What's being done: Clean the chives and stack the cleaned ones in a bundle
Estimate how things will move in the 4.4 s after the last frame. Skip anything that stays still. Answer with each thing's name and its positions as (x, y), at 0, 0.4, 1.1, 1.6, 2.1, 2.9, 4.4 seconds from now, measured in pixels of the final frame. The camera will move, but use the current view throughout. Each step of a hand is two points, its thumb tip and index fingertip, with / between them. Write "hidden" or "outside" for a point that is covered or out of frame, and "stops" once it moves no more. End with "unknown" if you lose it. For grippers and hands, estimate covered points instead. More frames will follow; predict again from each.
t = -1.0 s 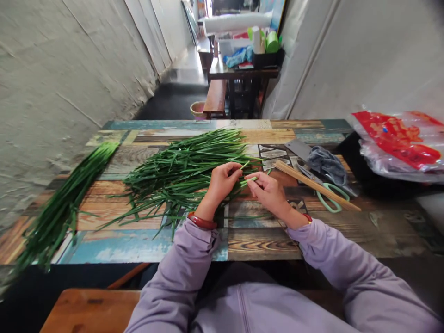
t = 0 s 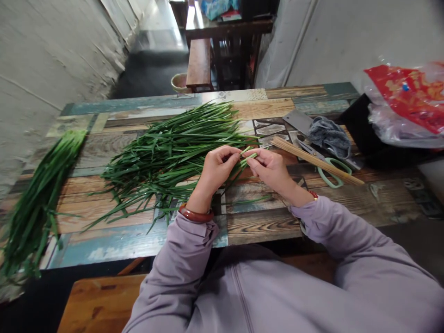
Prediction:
small bunch of chives on a skewer: (237, 170) (238, 171) (238, 170) (238, 170) (237, 171) (238, 164) (236, 161)
left hand: (241, 155)/(245, 156) (241, 155)/(243, 157) (242, 158)/(242, 161) (242, 157)/(242, 162) (242, 159)/(241, 166) (240, 156)/(240, 167) (241, 160)/(239, 171)
right hand: (247, 160)/(242, 158) (247, 161)/(242, 158) (247, 161)/(246, 150) (246, 162)/(244, 149) (246, 163)/(244, 154) (254, 152)/(247, 153) (240, 161)/(246, 173)

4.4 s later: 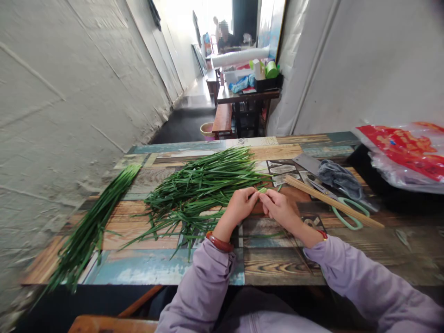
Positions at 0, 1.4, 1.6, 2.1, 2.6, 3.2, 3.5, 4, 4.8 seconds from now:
small bunch of chives on a skewer: (255, 194) (246, 206) (247, 207) (253, 201) (250, 207) (247, 210) (247, 209) (256, 200) (263, 199)
left hand: (260, 194)/(258, 203) (243, 184)/(242, 184) (242, 185)/(240, 187) (245, 185)/(250, 184) (237, 183)/(242, 180) (233, 198)/(236, 199) (237, 192)/(240, 195) (257, 187)/(259, 190) (263, 185)/(265, 188)
right hand: (259, 195)/(264, 206) (258, 194)/(262, 200) (257, 194)/(262, 200) (266, 189)/(267, 193) (264, 199)/(263, 201) (263, 201)/(262, 203) (262, 199)/(260, 200) (267, 193)/(263, 190) (270, 193)/(265, 190)

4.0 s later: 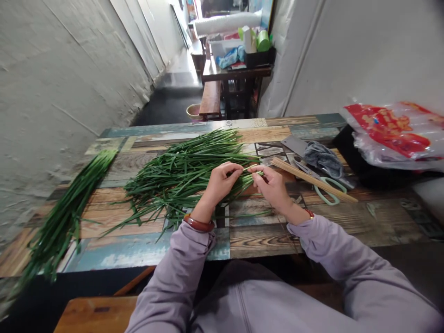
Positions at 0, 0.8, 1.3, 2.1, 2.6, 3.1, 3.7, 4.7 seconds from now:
left hand: (241, 170)/(244, 173) (247, 168)/(249, 171) (248, 168)/(250, 171) (246, 169)/(249, 172) (247, 171)/(250, 175) (248, 171)/(253, 171) (252, 179)/(255, 179) (227, 170)/(228, 173)
right hand: (252, 175)/(248, 172) (254, 175)/(249, 172) (254, 175)/(248, 173) (254, 175)/(248, 173) (253, 175)/(253, 164) (254, 174)/(255, 167) (253, 174)/(254, 172) (247, 175)/(248, 180)

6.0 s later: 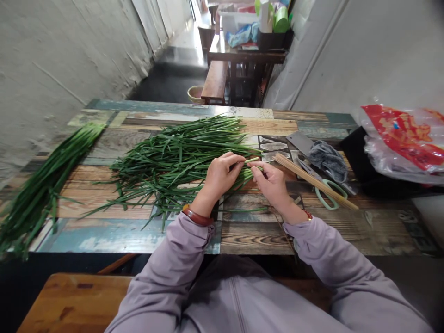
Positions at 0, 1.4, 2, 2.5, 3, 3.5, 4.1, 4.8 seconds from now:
small bunch of chives on a skewer: (242, 177) (243, 176) (244, 175) (247, 169) (244, 166) stops
left hand: (243, 162)/(247, 163) (243, 164)/(248, 167) (244, 165)/(249, 169) (249, 170)/(249, 163) (241, 174)/(241, 161) (238, 169)/(237, 168) (242, 170)/(241, 171) (244, 168)/(242, 173)

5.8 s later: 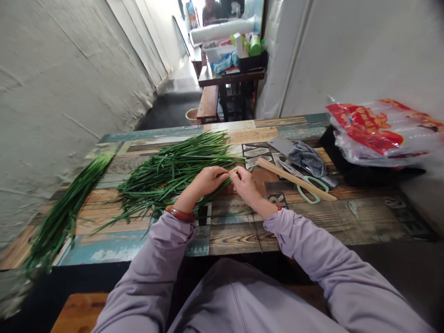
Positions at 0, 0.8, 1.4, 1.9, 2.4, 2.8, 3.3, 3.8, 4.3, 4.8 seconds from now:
left hand: (227, 174)/(228, 178) (227, 177)/(227, 182) (232, 161)/(232, 161) (228, 159)/(230, 158) (233, 166)/(236, 166) (228, 167)/(231, 170) (229, 169)/(234, 171) (228, 169)/(232, 172) stops
right hand: (231, 171)/(230, 177) (231, 174)/(234, 182) (234, 171)/(235, 179) (240, 166)/(237, 173) (239, 169)/(234, 171) (238, 170)/(233, 171) (238, 171)/(234, 172) (237, 173)/(232, 173) (237, 173)/(232, 172) (237, 173)/(236, 164)

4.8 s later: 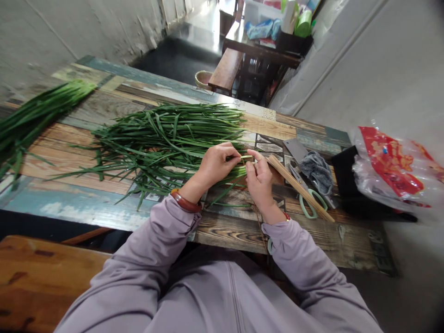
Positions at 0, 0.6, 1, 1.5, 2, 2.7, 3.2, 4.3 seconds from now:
small bunch of chives on a skewer: (237, 173) (243, 171) (233, 169) (226, 174) (225, 174) (225, 174) (234, 170) (236, 170)
left hand: (239, 158)/(241, 162) (241, 164)/(243, 170) (229, 146)/(234, 146) (224, 141)/(225, 143) (224, 142)/(221, 147) (223, 142)/(223, 147) (237, 151)/(242, 154) (241, 155)/(244, 159)
right hand: (248, 163)/(248, 152) (250, 161)/(249, 159) (255, 157)/(248, 159) (241, 162)/(241, 165) (241, 163)/(241, 165) (242, 163)/(241, 165) (248, 159)/(246, 161) (249, 161)/(243, 158)

